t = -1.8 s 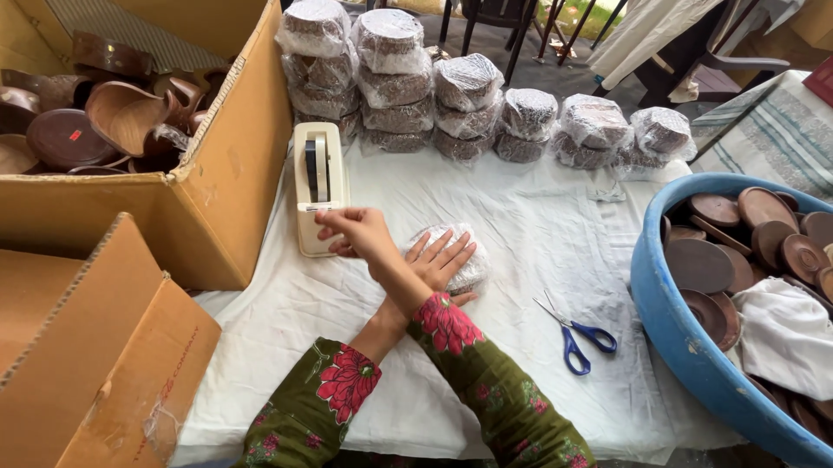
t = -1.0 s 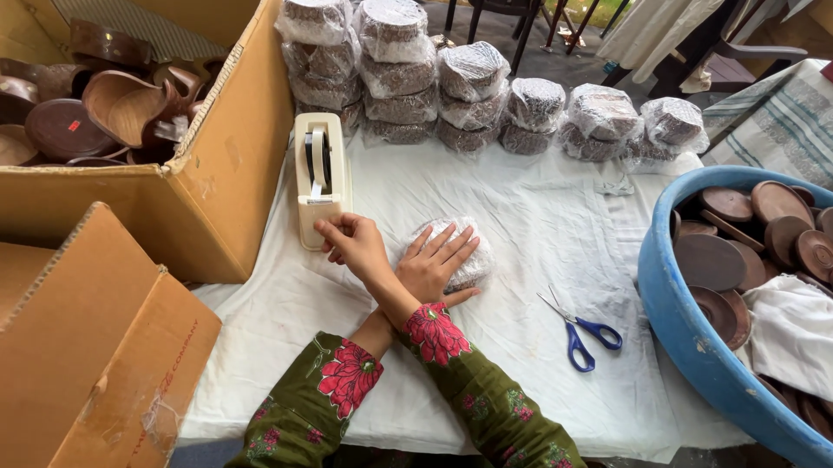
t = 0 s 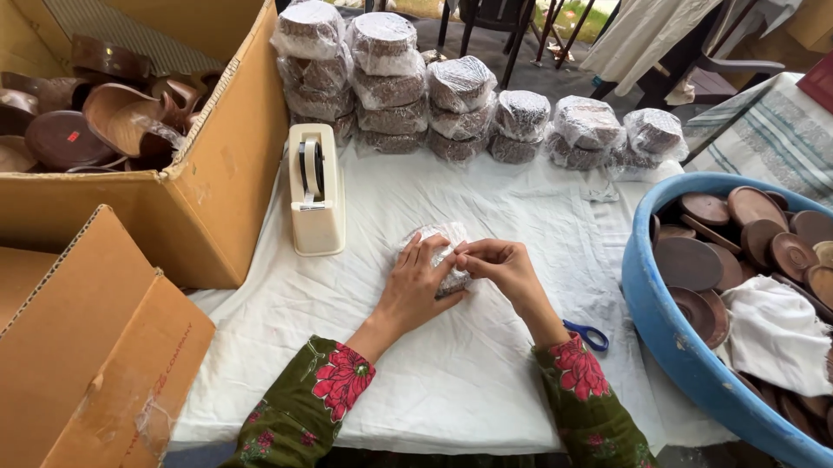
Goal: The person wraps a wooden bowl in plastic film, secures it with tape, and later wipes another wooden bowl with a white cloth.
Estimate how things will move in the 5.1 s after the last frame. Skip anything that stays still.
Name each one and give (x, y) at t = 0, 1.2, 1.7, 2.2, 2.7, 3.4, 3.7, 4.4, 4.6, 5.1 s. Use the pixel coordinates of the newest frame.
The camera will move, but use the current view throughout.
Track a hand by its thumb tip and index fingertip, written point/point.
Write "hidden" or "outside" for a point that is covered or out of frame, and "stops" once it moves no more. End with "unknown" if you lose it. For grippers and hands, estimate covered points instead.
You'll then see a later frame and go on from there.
left hand: (465, 294)/(458, 252) (465, 293)/(459, 240) (466, 293)/(450, 238) (469, 298)/(448, 226) (465, 297)/(460, 247) (468, 296)/(463, 242) (468, 296)/(465, 249) (466, 296)/(463, 250) (465, 294)/(462, 254) (466, 295)/(462, 264)
right hand: (464, 259)/(459, 250) (508, 224)/(517, 206) (461, 254)/(490, 204) (475, 241)/(484, 219) (471, 251)/(486, 239) (459, 262)/(483, 254) (466, 265)/(484, 260) (546, 246)/(563, 245) (484, 251)/(499, 245) (467, 251)/(483, 249)

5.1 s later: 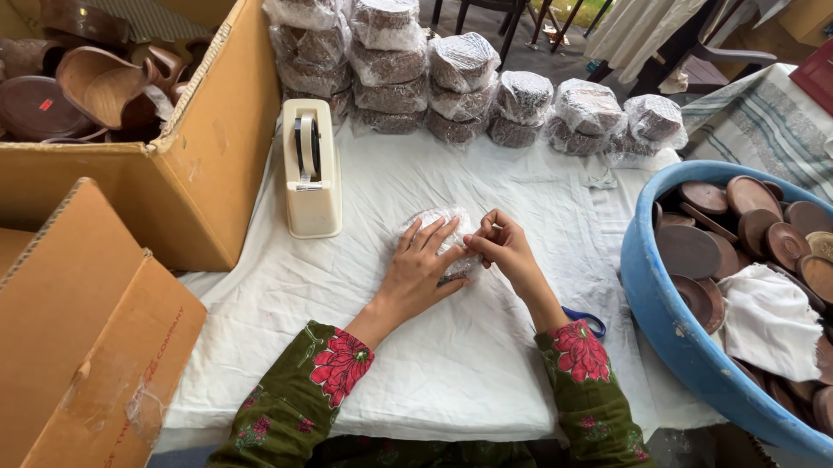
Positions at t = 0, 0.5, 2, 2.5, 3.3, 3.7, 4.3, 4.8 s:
plastic-wrapped wooden bowl: (439, 243) (443, 244) (433, 237) (433, 233) (440, 243) (442, 243) (446, 234) (454, 235)
left hand: (467, 281)/(464, 250) (468, 282)/(451, 245) (466, 270)/(449, 218) (463, 257)/(438, 199) (451, 246)/(429, 188) (464, 268)/(445, 207) (449, 251)/(451, 208) (448, 251)/(455, 209)
right hand: (470, 236)/(485, 235) (462, 238)/(482, 236) (467, 235)/(481, 209) (466, 241)/(459, 228) (470, 238)/(464, 226) (470, 236)/(463, 223) (323, 159)/(331, 172) (315, 132)/(309, 144)

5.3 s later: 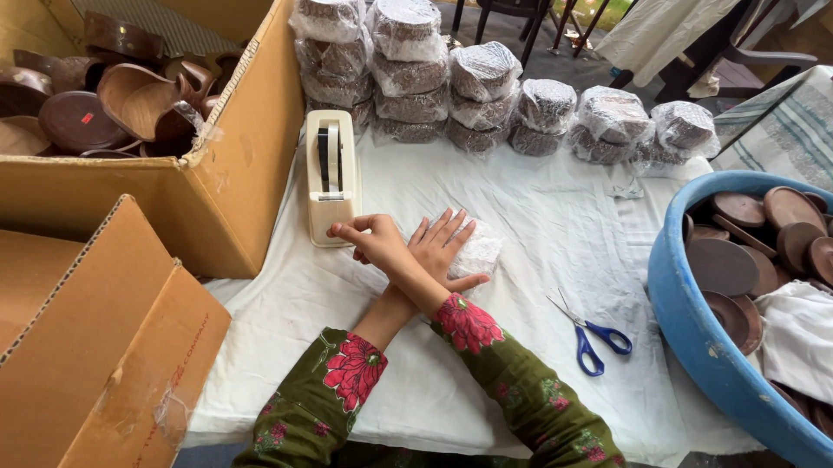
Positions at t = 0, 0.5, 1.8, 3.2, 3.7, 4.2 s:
plastic-wrapped wooden bowl: (466, 251) (467, 250) (464, 253) (465, 256) (457, 251) (494, 246)
strip of clear tape: (333, 218) hidden (479, 255) hidden hidden hidden
left hand: (484, 281)/(470, 221) (482, 272)/(471, 223) (487, 281)/(471, 224) (468, 254)/(468, 227) (424, 225)/(413, 219) (491, 284)/(480, 220)
right hand: (333, 226)/(334, 237) (337, 250)/(342, 248) (478, 254)/(498, 274) (499, 273)/(495, 272) (511, 242)/(497, 253) (567, 223)/(510, 224)

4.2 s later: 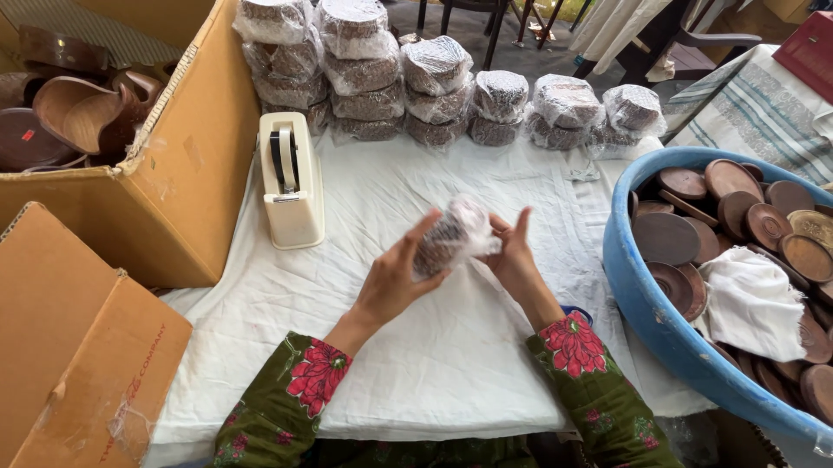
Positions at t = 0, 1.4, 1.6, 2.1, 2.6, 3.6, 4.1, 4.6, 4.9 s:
plastic-wrapped wooden bowl: (452, 238) (475, 236) (453, 255) (443, 246) (445, 245) (568, 83) stops
left hand: (448, 275)/(431, 213) (450, 267)/(398, 201) (436, 255)/(437, 239) (416, 237)/(427, 233) (420, 239)/(427, 234) (445, 287)/(426, 254) (448, 296)/(431, 267) (454, 297)/(440, 266) (457, 297)/(441, 265)
right hand: (522, 210)/(470, 215) (505, 220)/(508, 197) (483, 234)/(486, 206) (495, 228)/(464, 238) (488, 239)/(470, 239) (596, 83)/(587, 99) (591, 85)/(595, 105) (598, 68)/(637, 70) (543, 83)/(577, 78)

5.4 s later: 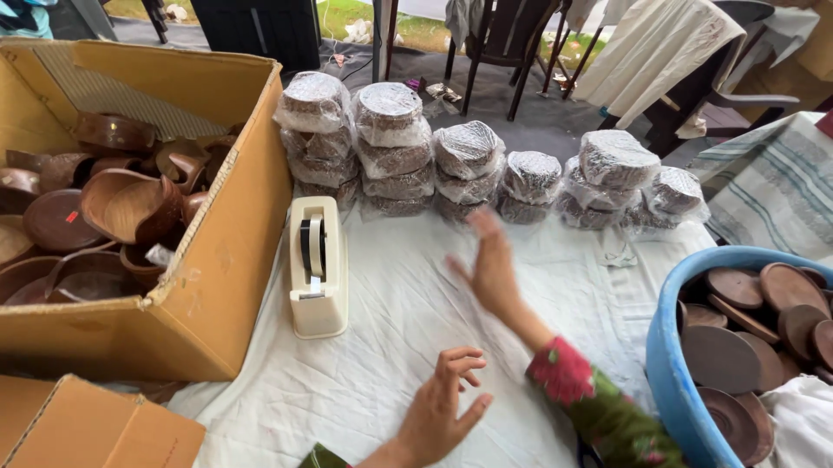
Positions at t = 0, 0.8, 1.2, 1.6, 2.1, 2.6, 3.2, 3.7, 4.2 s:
wooden bowl with notched rim: (131, 207) hidden hidden hidden (390, 166) (506, 366) (488, 368) (489, 382) (480, 376)
left hand: (488, 399)/(479, 362) (203, 137)/(171, 140) unknown
right hand: (446, 258)/(473, 217) (418, 332)/(416, 298) (418, 328)/(418, 295) (418, 330)/(418, 297) (428, 339)/(421, 315) (511, 313)/(501, 300) (494, 346)/(491, 326) (505, 345)/(490, 329) (499, 333)/(491, 318)

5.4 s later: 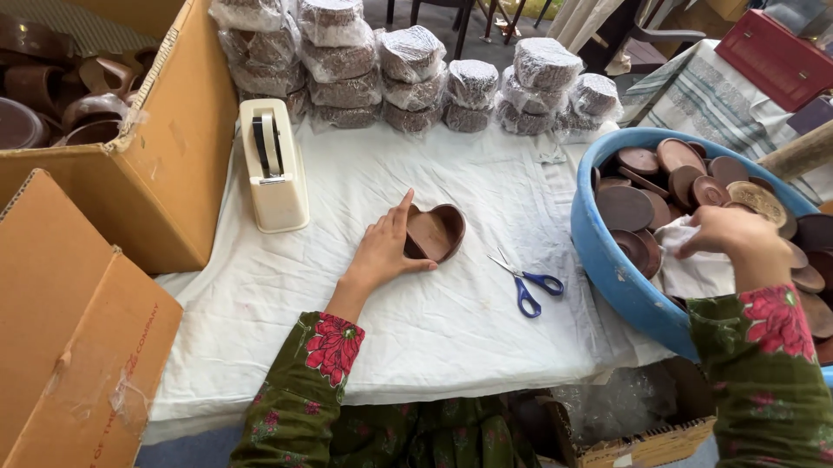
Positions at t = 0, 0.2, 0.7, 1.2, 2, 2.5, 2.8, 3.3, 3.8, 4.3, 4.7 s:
wooden bowl with notched rim: (433, 234) (428, 236) (417, 238) (438, 239) (448, 238) (472, 239) (472, 239) (472, 239) (472, 239) (472, 239) hidden
white wiping cloth: (694, 260) (692, 252) (418, 223) (423, 228) (419, 231) (427, 211) (425, 205) (440, 191) (431, 208) (407, 208) (418, 215)
left hand: (437, 271)/(407, 188) (437, 272)/(407, 188) (431, 270)/(403, 199) (432, 267)/(391, 186) (432, 268)/(391, 185) (415, 242)/(393, 190) (409, 207)/(398, 197) (392, 190)/(381, 192) (420, 214)/(403, 192) (370, 181)/(371, 175) (356, 177)/(381, 177)
right hand: (684, 254)/(692, 223) (691, 239)/(693, 218) (426, 219)/(420, 195) (429, 221)/(421, 204) (428, 231)/(418, 223) (441, 191)/(432, 186) (420, 211)/(422, 175) (438, 183)/(449, 155) (428, 193)/(429, 165) (435, 199)/(437, 198) (432, 201)/(428, 193)

